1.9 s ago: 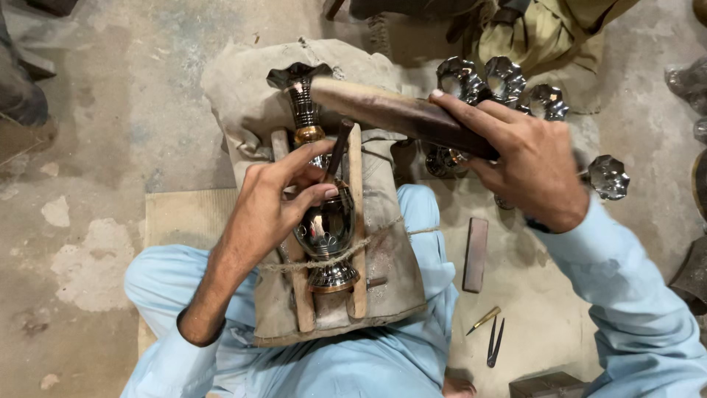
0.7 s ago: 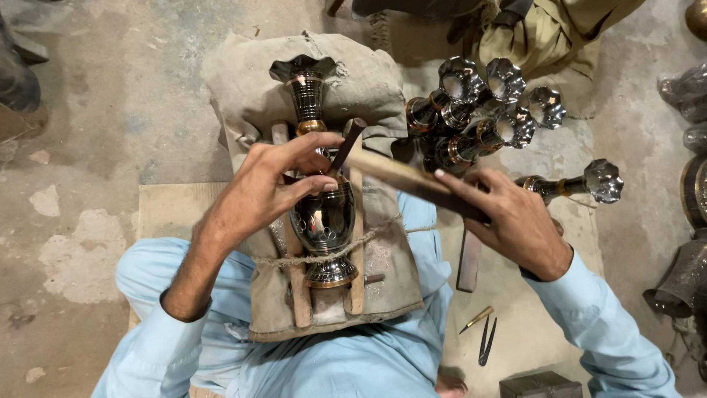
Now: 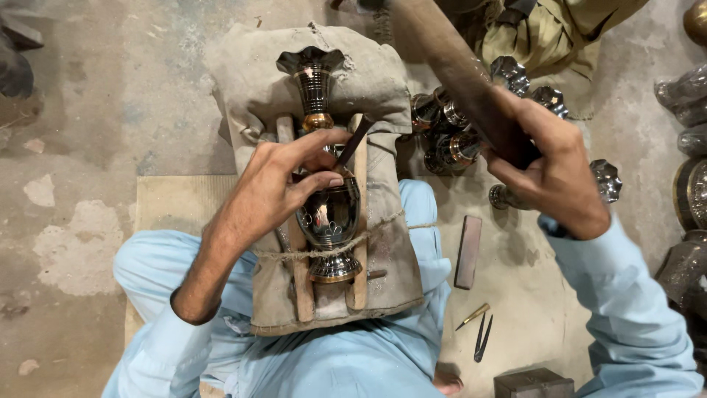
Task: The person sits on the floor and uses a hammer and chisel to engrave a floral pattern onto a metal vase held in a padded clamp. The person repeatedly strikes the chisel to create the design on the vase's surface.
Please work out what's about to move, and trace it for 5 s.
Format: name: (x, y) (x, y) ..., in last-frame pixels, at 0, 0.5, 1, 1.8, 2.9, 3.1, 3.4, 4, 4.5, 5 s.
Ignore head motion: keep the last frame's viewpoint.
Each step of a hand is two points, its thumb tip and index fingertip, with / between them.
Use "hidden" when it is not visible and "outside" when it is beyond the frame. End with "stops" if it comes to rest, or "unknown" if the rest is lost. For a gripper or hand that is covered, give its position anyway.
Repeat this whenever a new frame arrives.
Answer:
long wooden striking stick: (475, 94) (437, 48) (429, 57) (414, 75) (441, 57) (437, 67) (430, 82) (393, 49) (391, 67) hidden
dark metal chisel: (350, 147) (311, 145) (276, 151) (283, 157) (305, 148) (300, 152) (299, 153) (292, 154) (303, 152) (321, 142)
left hand: (341, 179)/(348, 128) (323, 174)/(304, 131) (307, 175)/(274, 141) (318, 177)/(282, 147) (322, 175)/(297, 140) (322, 177)/(290, 143) (323, 176)/(287, 143) (322, 175)/(283, 146) (325, 175)/(293, 142) (331, 174)/(310, 131)
right hand: (490, 150)/(483, 90) (459, 89)/(419, 30) unknown

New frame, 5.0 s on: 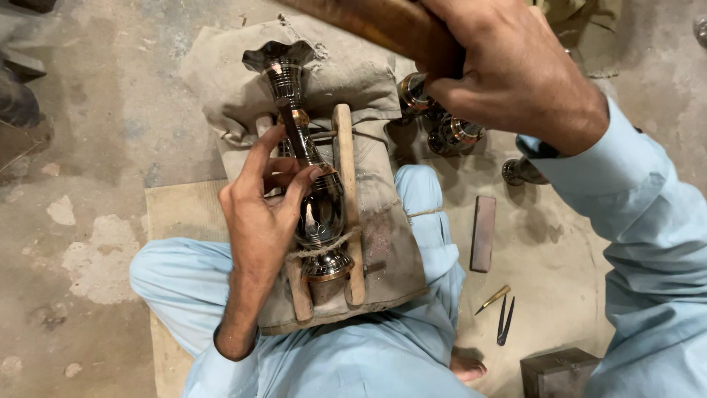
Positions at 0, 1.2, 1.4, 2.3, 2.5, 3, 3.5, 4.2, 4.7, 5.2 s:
long wooden striking stick: hidden (477, 128) (476, 155) (438, 166) (471, 79) (412, 82) (386, 73) (417, 78) (401, 50) (406, 59)
dark metal chisel: (296, 138) (356, 156) (357, 170) (308, 136) (310, 137) (303, 138) (275, 154) (286, 153) (288, 149) (301, 141)
left hand: (311, 170)/(284, 128) (335, 185)/(353, 139) (334, 190)/(365, 151) (311, 176)/(299, 127) (312, 178)/(302, 128) (310, 177)/(291, 130) (300, 173)/(267, 141) (306, 175)/(275, 141) (307, 174)/(277, 136) (308, 177)/(289, 133)

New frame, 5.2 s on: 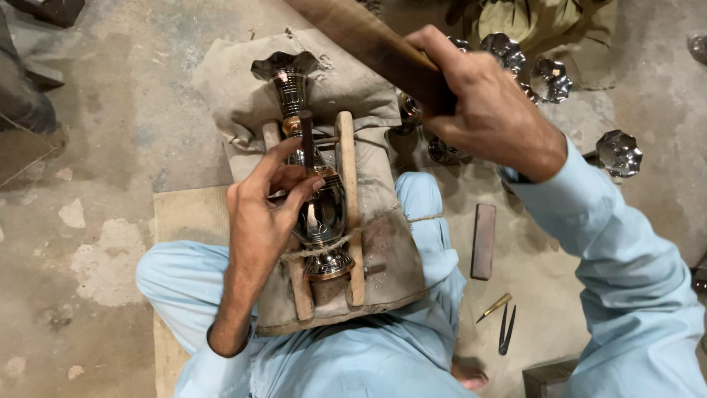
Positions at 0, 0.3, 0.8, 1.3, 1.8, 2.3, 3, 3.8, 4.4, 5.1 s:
long wooden striking stick: (409, 69) (413, 109) (440, 141) (446, 194) (439, 173) (382, 177) (459, 189) (410, 49) (390, 28) (436, 65)
dark metal chisel: (308, 147) (320, 149) (345, 158) (356, 192) (245, 156) (275, 196) (258, 150) (296, 130) (303, 129) (317, 127)
left hand: (315, 181)/(297, 139) (322, 184)/(310, 140) (330, 186)/(338, 142) (311, 193)/(363, 176) (274, 186)/(251, 147) (286, 218)/(285, 179) (282, 182)/(257, 141) (321, 154)/(293, 118) (327, 151)/(303, 114) (333, 155)/(313, 107)
right hand: (437, 101)/(405, 60) (445, 120)/(419, 72) (449, 154)/(445, 124) (459, 190)/(468, 174) (420, 220)/(418, 183) (382, 232)/(355, 175) (401, 227)/(415, 205) (457, 86)/(421, 16) (434, 60)/outside (471, 89)/(420, 20)

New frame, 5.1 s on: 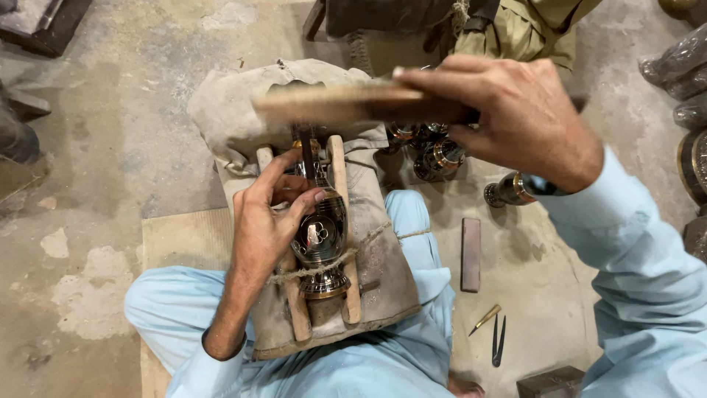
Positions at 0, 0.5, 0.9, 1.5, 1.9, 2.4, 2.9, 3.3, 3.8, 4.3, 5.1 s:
long wooden striking stick: (420, 105) (445, 137) (460, 184) (438, 213) (473, 127) (431, 108) (388, 94) (345, 74) (416, 132) (446, 163) (446, 231)
dark metal chisel: (308, 160) (334, 167) (359, 182) (328, 164) (332, 164) (317, 164) (290, 166) (287, 170) (324, 167) (353, 182) (333, 160)
left hand: (324, 187)/(303, 142) (333, 197)/(332, 152) (337, 207)/(359, 170) (329, 193)/(327, 147) (329, 196)/(327, 148) (324, 195)/(309, 150) (312, 184)/(286, 149) (312, 185)/(282, 152) (328, 194)/(322, 149) (335, 209)/(349, 169) (330, 195)/(332, 146)
right hand: (452, 125)/(405, 67) (458, 170)/(442, 110) (467, 215)/(477, 168) (449, 237)/(443, 193) (478, 175)/(472, 120) (452, 130)/(410, 70) (410, 104)/(339, 59) (398, 101)/(327, 42) (445, 155)/(407, 95) (472, 192)/(462, 140) (465, 249)/(443, 202)

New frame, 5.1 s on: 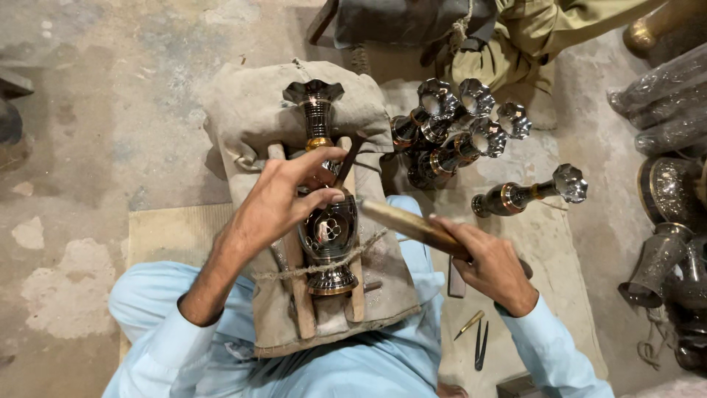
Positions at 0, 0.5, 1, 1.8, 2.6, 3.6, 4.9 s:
long wooden striking stick: (444, 238) (482, 166) (476, 146) (443, 145) (411, 90) (392, 112) (519, 235)
dark metal chisel: (347, 164) (354, 170) (355, 171) (339, 170) (302, 171) (309, 174) (372, 218)
left hand: (342, 198)/(346, 151) (342, 200)/(353, 154) (343, 200)/(351, 156) (338, 202)/(334, 157) (322, 191)/(298, 151) (325, 194)/(306, 156) (326, 226)/(370, 206)
right hand: (460, 256)/(443, 210) (480, 209)/(482, 152) (477, 194)/(469, 135) (479, 166)/(454, 109) (427, 96)/(366, 59) (426, 122)/(364, 70) (482, 210)/(501, 191)

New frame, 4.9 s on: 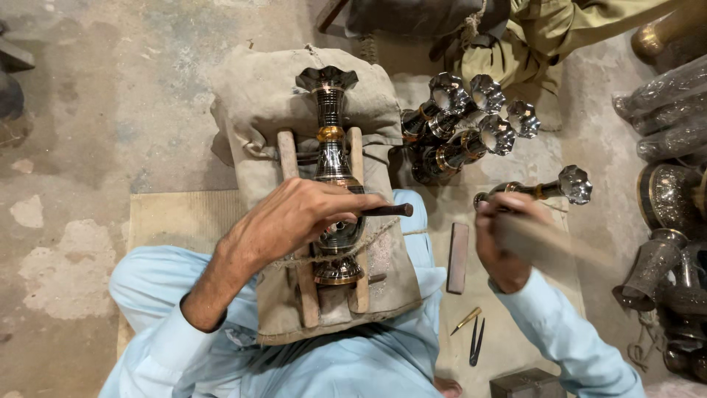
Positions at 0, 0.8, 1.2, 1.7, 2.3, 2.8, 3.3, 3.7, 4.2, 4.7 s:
long wooden striking stick: (525, 234) (490, 147) (460, 155) (454, 141) (485, 106) (448, 97) (427, 92) (344, 70) (337, 78) (366, 90)
dark metal chisel: (379, 211) (358, 163) (356, 163) (353, 162) (344, 161) (322, 156) (309, 163) (293, 169) (282, 174) (309, 166)
left hand: (332, 216)/(378, 199) (343, 189)/(354, 147) (340, 188)/(353, 151) (344, 193)/(349, 152) (338, 193)/(339, 151) (328, 186)/(316, 146) (322, 186)/(302, 151) (315, 183)/(285, 154) (312, 187)/(278, 160) (323, 191)/(303, 157)
right hand: (488, 208)/(510, 189) (487, 189)/(497, 135) (488, 189)/(468, 125) (485, 170)/(462, 112) (491, 163)/(472, 95) (482, 128)/(459, 62) (449, 102)/(398, 57) (405, 96)/(344, 29) (387, 82)/(319, 41) (409, 108)/(358, 58)

